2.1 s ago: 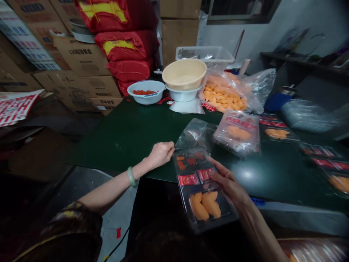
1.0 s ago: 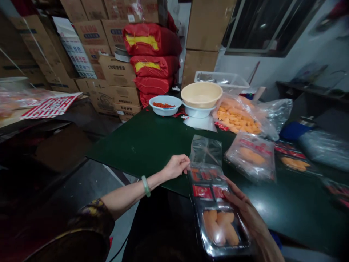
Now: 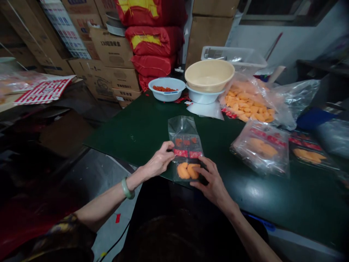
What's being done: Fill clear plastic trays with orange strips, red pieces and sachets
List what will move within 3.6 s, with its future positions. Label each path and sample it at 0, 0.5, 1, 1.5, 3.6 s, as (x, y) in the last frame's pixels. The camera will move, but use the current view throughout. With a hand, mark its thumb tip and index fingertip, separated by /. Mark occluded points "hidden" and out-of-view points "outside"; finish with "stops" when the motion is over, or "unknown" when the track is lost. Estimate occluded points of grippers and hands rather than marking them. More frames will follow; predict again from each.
clear tray of orange strips and sachets: (187, 156) (161, 138) (170, 145) (227, 118) (269, 138)
clear plastic bag: (184, 142) (160, 137) (170, 145) (226, 120) (269, 139)
clear tray of orange strips and sachets: (306, 150) (306, 150) (306, 150) (306, 150) (310, 136)
left hand: (173, 158)/(175, 163) (159, 164)/(160, 165) (166, 149)/(170, 151) (234, 134)/(230, 133) (324, 143)/(309, 141)
right hand: (193, 183)/(193, 172) (168, 153)/(172, 149) (186, 159)/(187, 158) (234, 173)/(234, 164) outside

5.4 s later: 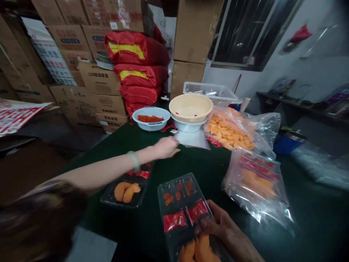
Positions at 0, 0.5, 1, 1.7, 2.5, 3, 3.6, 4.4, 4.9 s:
clear tray of orange strips and sachets: (187, 220) (192, 206) (195, 233) outside outside outside outside outside (197, 237)
clear plastic bag: hidden hidden (197, 162) (202, 182) (201, 195) (203, 195) (205, 196) (182, 191) (186, 194)
left hand: (177, 152)/(175, 149) (192, 141)/(191, 140) (186, 176)/(182, 173) (191, 210)/(192, 217) (197, 227)/(195, 227) unknown
right hand: (204, 222)/(202, 215) (212, 216)/(207, 210) (208, 223)/(204, 214) outside outside outside/(227, 239) outside/(224, 241) outside/(221, 232) (209, 228)/(214, 219)

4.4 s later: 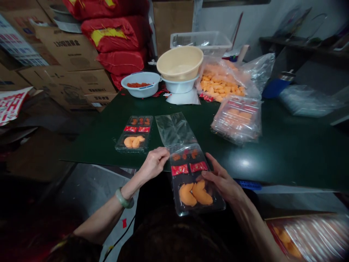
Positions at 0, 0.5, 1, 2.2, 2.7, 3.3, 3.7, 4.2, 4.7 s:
clear tray of orange strips and sachets: (192, 179) (190, 158) (182, 143) (182, 128) (173, 131) (147, 115) (165, 127) (183, 143) (183, 143)
clear plastic bag: (176, 132) (178, 134) (174, 131) (181, 128) (172, 132) (145, 117) (162, 128) (174, 108) (174, 108)
left hand: (169, 157)/(169, 162) (170, 157)/(172, 163) (167, 152)/(170, 158) (163, 147)/(165, 147) (161, 137)/(153, 136) (138, 126)/(133, 120) (159, 136)/(157, 131) (135, 132)/(131, 123) (128, 135)/(129, 130)
right hand: (202, 171)/(208, 155) (197, 149)/(202, 146) (191, 164)/(192, 159) (174, 145)/(176, 144) (174, 144)/(178, 148) (164, 143)/(158, 145) (162, 129)/(162, 128) (152, 131)/(152, 128) (139, 126)/(140, 124)

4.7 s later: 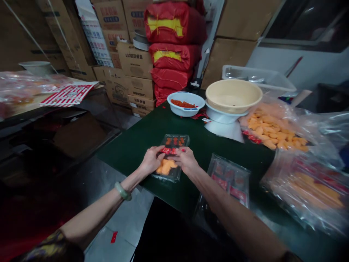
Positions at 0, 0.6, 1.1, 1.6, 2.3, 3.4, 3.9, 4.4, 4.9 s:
clear tray of orange strips and sachets: (171, 156) (245, 188) (246, 182) (245, 193) (188, 231) (190, 240) (188, 223) (169, 175) (168, 155)
clear plastic bag: hidden hidden (231, 131) (233, 130) (178, 152) (188, 155) (186, 165) (166, 149) (167, 151)
left hand: (163, 154)/(165, 148) (226, 135)/(225, 136) (232, 130)/(225, 130) (225, 133)/(221, 133) (172, 166)/(169, 170) (167, 170)/(164, 172) (164, 184)/(162, 191) (152, 169)/(153, 174) (152, 176)/(153, 181)
right hand: (177, 149)/(179, 148) (264, 185)/(253, 182) (261, 181)/(249, 181) (253, 183)/(241, 179) (194, 202)/(193, 193) (197, 212)/(197, 180) (199, 206)/(207, 183) (174, 174)/(182, 162) (170, 176)/(175, 170)

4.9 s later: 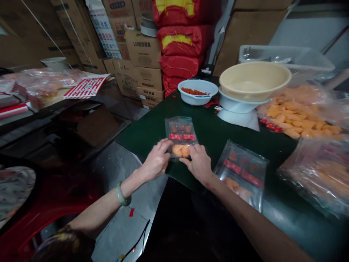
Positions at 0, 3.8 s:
clear tray of orange strips and sachets: (182, 140) (329, 167)
clear plastic bag: (181, 135) (332, 176)
left hand: (167, 158)/(168, 163) (326, 165)/(282, 173)
right hand: (183, 160)/(188, 154) outside

